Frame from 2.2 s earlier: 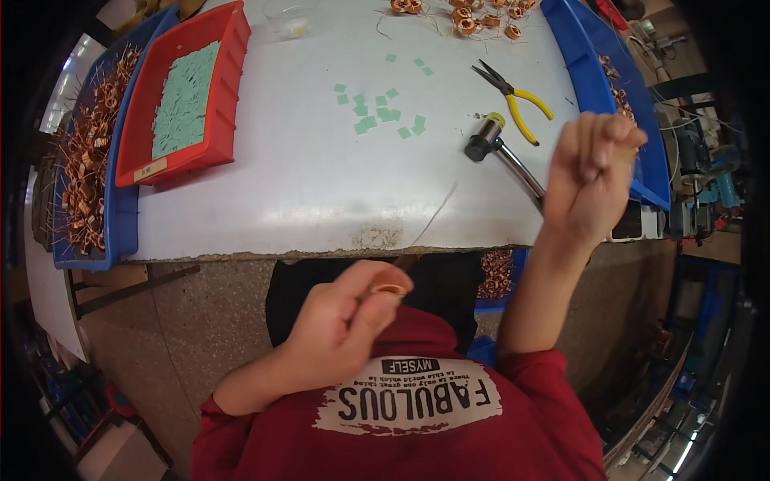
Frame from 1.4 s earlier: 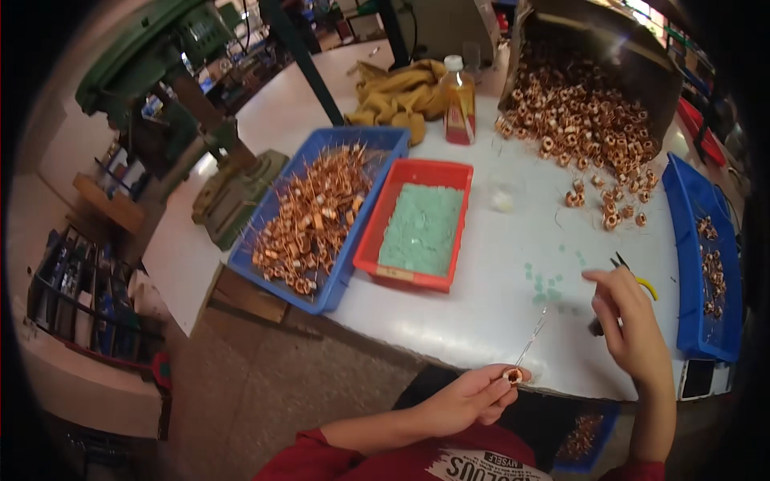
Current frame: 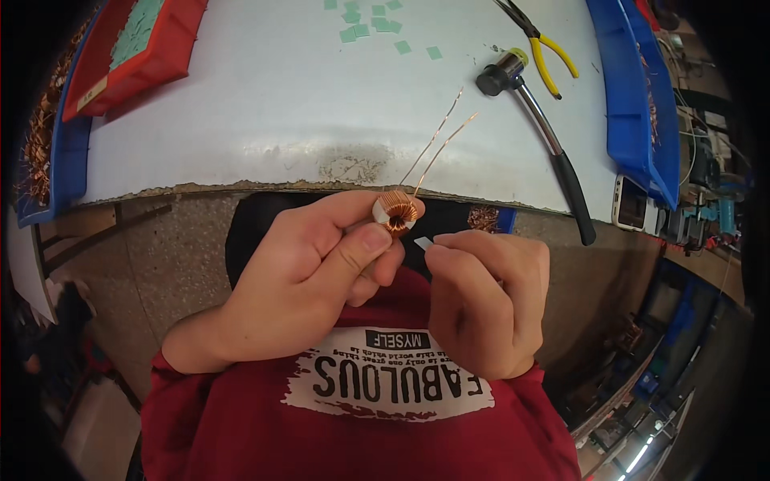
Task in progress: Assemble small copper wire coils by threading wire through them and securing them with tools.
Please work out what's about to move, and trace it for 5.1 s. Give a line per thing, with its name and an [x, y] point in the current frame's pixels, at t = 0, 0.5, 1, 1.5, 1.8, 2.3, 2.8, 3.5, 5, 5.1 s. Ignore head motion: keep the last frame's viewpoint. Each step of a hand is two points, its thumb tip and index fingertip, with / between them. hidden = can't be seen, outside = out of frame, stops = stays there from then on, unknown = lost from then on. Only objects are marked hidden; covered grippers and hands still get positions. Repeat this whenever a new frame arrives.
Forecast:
copper wire coil: [396, 213] [402, 223] [398, 217] [391, 218] [399, 204] [376, 188] [382, 180] [382, 178] [389, 175] [389, 173]
mallet with black handle: [547, 135] [547, 135] [547, 135] [547, 135] [547, 135] [596, 135] [534, 216] [556, 215] [595, 186] [592, 196]
small green square spacer: [423, 243] [408, 239] [402, 230] [406, 222] [409, 218] [379, 187] [384, 182] stops
left hand: [386, 228]/[419, 207] [383, 243]/[421, 220] [375, 245]/[411, 211] [374, 250]/[406, 212] [380, 234]/[410, 225] [368, 207]/[376, 205] [375, 190]/[386, 200] [376, 191]/[389, 199] [384, 187]/[396, 197] [384, 186]/[398, 195]
right hand: [410, 263]/[415, 245] [408, 262]/[414, 244] [403, 260]/[403, 234] [416, 240]/[394, 235] [434, 228]/[423, 211] [588, 180]/[584, 168] [531, 251]/[532, 256] [532, 253]/[531, 254] [557, 220]/[559, 224] [558, 229]/[555, 237]

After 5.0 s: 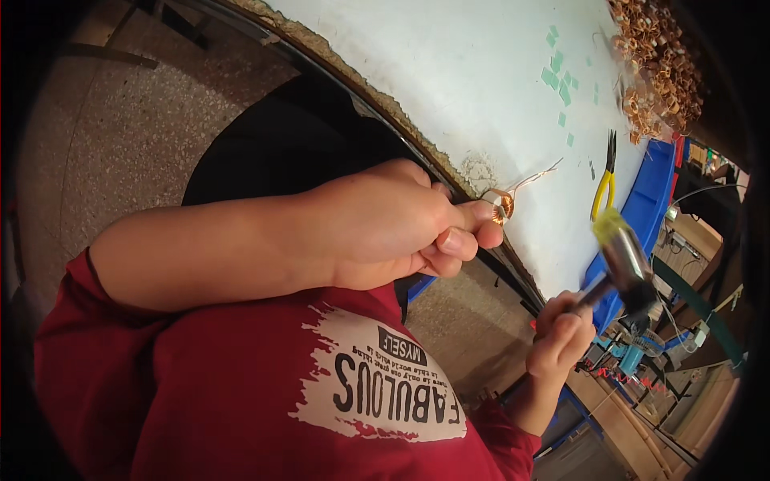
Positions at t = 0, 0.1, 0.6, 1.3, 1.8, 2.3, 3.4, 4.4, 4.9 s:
copper wire coil: [498, 206] [499, 204] [497, 204] [446, 226] [491, 223] [500, 271] [482, 232] [555, 253] [666, 391]
mallet with black handle: [590, 296] [586, 302] [546, 292] [557, 272] [582, 236] stops
left hand: [483, 211]/[493, 228] [482, 209]/[493, 227] [479, 214]/[491, 234] [439, 223]/[453, 224] [504, 240]/[491, 222] [499, 266]/[484, 246] [487, 239]/[478, 215] [509, 212]/[522, 163] [506, 76]/[518, 45]
right hand: [554, 305]/[545, 306] [555, 312]/[540, 315] [533, 308]/[536, 303] [544, 283]/[548, 283] [553, 265]/[546, 240] [558, 268]/[528, 267] [523, 234]/[524, 213] [543, 265]/[578, 245] [665, 388]/[673, 394]

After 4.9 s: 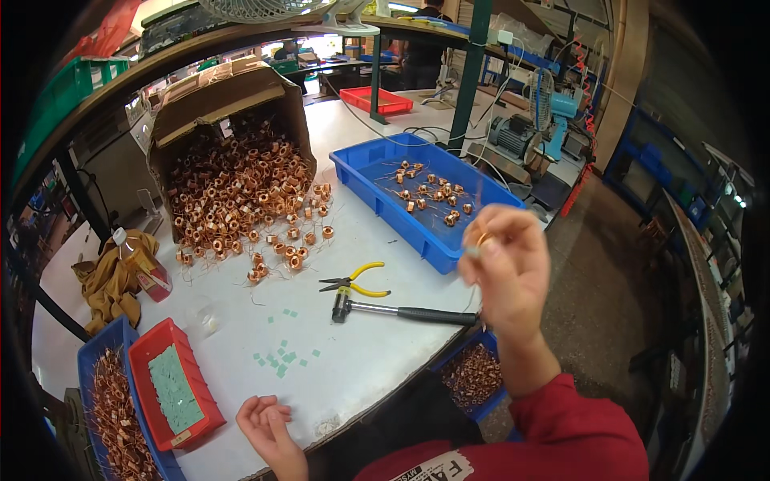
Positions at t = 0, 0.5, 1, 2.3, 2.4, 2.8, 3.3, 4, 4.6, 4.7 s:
copper wire coil: hidden hidden hidden [320, 256] [329, 249] [357, 231] [289, 381] [300, 436] [368, 457] [368, 456]
left hand: [277, 414]/[264, 396] [278, 412]/[267, 399] [281, 406]/[275, 396] [308, 416]/[297, 405] [310, 419]/[297, 408] [312, 422]/[293, 410] [293, 430]/[268, 403] [292, 445]/[301, 416] [358, 456]/[371, 441] [363, 454]/[372, 439]
right hand: [475, 249]/[485, 224] [449, 153]/[449, 147] [343, 230]/[346, 229] [305, 251]/[315, 257] [313, 242]/[322, 247] [342, 215]/[346, 219] [288, 389]/[276, 379] [366, 399]/[350, 391] [367, 430]/[364, 428] [374, 422]/[371, 420]

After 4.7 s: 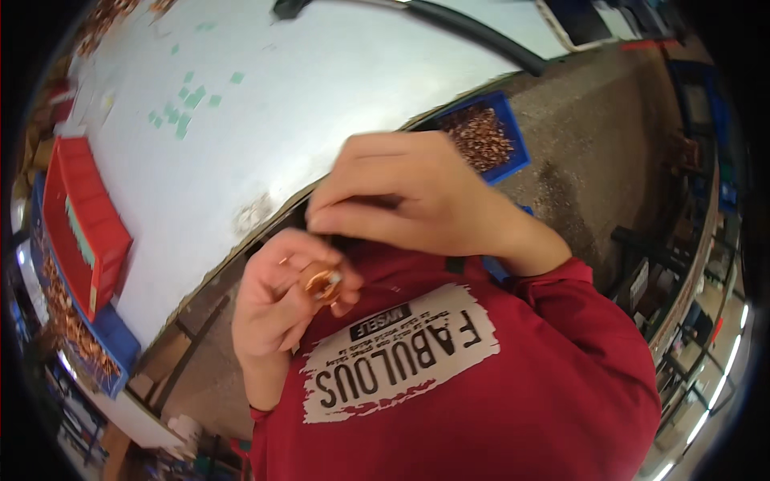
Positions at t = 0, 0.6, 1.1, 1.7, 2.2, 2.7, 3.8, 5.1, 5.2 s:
copper wire coil: [322, 284] [337, 258] [344, 273] [358, 280] [335, 273] [284, 250] [300, 265] [313, 268] [291, 271]
left hand: [312, 283]/[333, 245] [319, 259]/[342, 221] [322, 280]/[364, 243] [338, 277]/[374, 251] [308, 281]/[353, 236] [264, 267]/[287, 208] [309, 266]/[276, 194] [337, 271]/[272, 273] [320, 274]/[254, 279]
right hand: [339, 214]/[334, 208] [365, 306]/[370, 296] [338, 226]/[363, 232] [319, 238]/[343, 244] [321, 196]/[330, 213] [385, 246]/[371, 236] [324, 131]/[313, 180] [277, 164]/[294, 176] [251, 145]/[262, 163]

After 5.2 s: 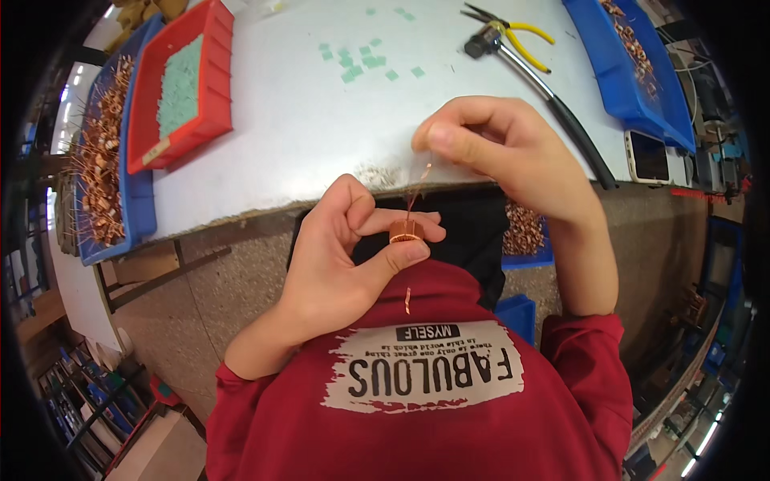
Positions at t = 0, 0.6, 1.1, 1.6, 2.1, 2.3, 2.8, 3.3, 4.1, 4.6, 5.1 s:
copper wire coil: [407, 233] [322, 155] [336, 166] [415, 181] [417, 172] [411, 179] [356, 187] [326, 182] [356, 172] [372, 176] [406, 194]
small green square spacer: [391, 75] [391, 75] [391, 75] [391, 75] [391, 75] [391, 75] [391, 75] hidden hidden hidden [419, 205]
left hand: [422, 249]/[367, 224] [314, 149]/[305, 179] [324, 163]/[328, 170] [421, 194]/[402, 117] [416, 185]/[423, 184] [416, 191]/[424, 192] [353, 191]/[374, 192] [323, 179]/[346, 176] [352, 171]/[373, 172] [373, 179]/[395, 164] [403, 214]/[428, 190]
right hand: [439, 129]/[428, 145] [371, 224]/[356, 217] [396, 220]/[390, 218] [440, 168]/[427, 162] [425, 136]/[421, 162] [445, 116]/[438, 145] [430, 67]/[423, 48] [414, 82]/[401, 64] [448, 88]/[434, 80] [463, 142]/[453, 130] [441, 216]/[429, 208]

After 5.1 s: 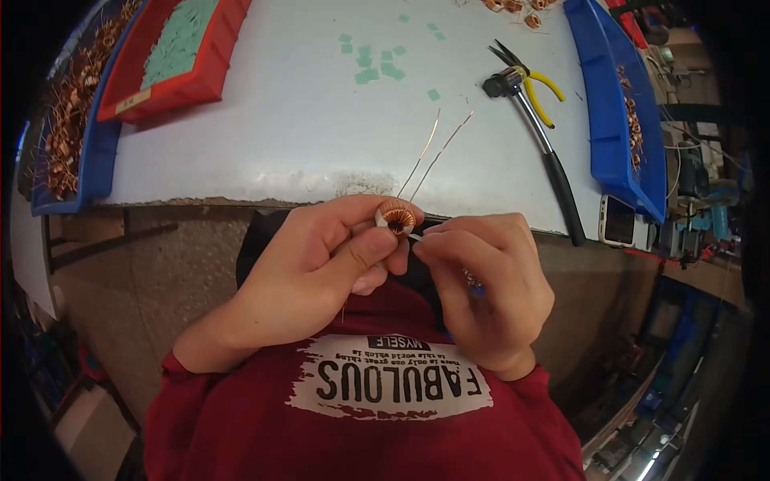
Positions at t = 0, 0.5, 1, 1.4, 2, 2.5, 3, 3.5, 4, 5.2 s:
copper wire coil: [396, 219] [410, 227] [413, 230] [406, 227] [377, 210] [355, 205] [351, 216] [313, 233] [323, 207] [343, 198]
mallet with black handle: [541, 139] [541, 139] [541, 139] [541, 139] [541, 139] [561, 138] [646, 183] [588, 144] [485, 204] [481, 221]
small green square spacer: [415, 237] [420, 243] [413, 240] hidden hidden hidden hidden [314, 235] [324, 209] hidden
left hand: [390, 240]/[420, 220] [395, 256]/[428, 227] [389, 257]/[420, 236] [388, 256]/[420, 229] [392, 225]/[406, 215] [350, 202]/[369, 215] [342, 216]/[362, 225] [307, 247]/[337, 226] [300, 246]/[300, 229] [340, 208]/[357, 213]
right hand: [429, 250]/[427, 244] [423, 259]/[420, 242] [418, 263]/[411, 246] [419, 261]/[415, 227] [526, 217]/[540, 190] [557, 187]/[568, 177] [619, 214]/[607, 194] [569, 190]/[552, 161] [495, 248]/[497, 238] [496, 248]/[505, 244]

